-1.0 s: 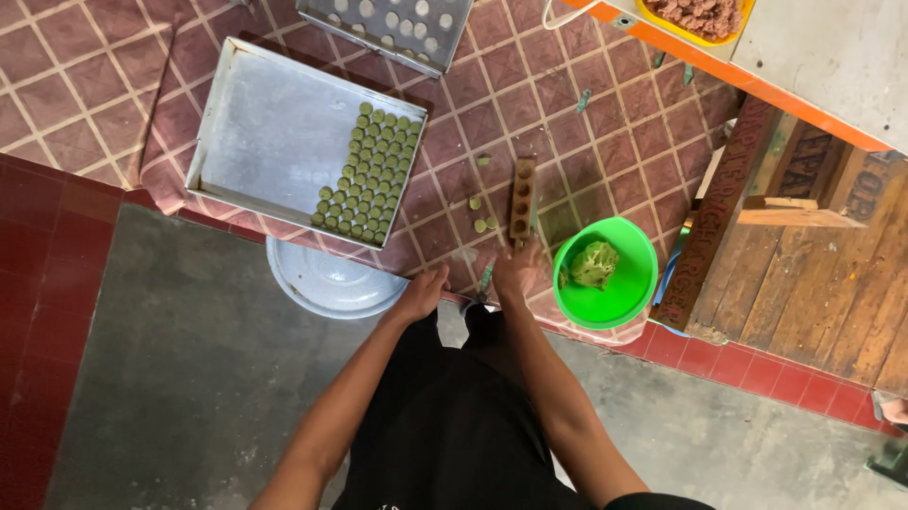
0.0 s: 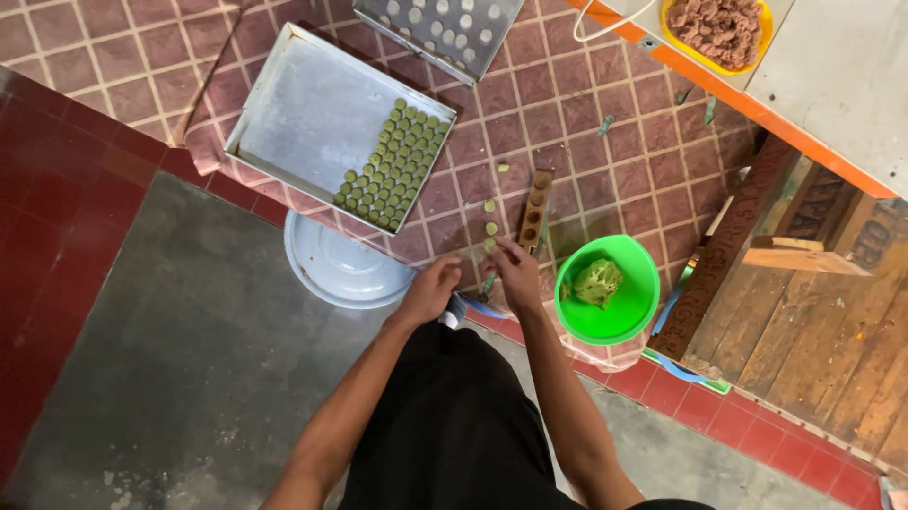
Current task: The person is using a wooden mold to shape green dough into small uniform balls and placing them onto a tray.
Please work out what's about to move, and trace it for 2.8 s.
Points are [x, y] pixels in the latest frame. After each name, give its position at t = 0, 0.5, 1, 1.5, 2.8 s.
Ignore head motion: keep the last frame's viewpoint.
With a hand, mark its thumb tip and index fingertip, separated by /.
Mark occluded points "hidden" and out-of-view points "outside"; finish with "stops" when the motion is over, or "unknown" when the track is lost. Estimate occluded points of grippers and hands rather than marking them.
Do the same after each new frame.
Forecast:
small round green dough piece: [490, 245] [467, 270] [419, 260] [361, 204] [374, 194]
left hand: [458, 273]/[457, 265] [464, 285]/[462, 258] [422, 270]/[417, 252] [364, 213]/[366, 196] [368, 199]/[377, 187]
right hand: [496, 251]/[493, 239] [472, 274]/[467, 261] [436, 261]/[429, 248] [438, 248]/[444, 235] [487, 275]/[488, 267]

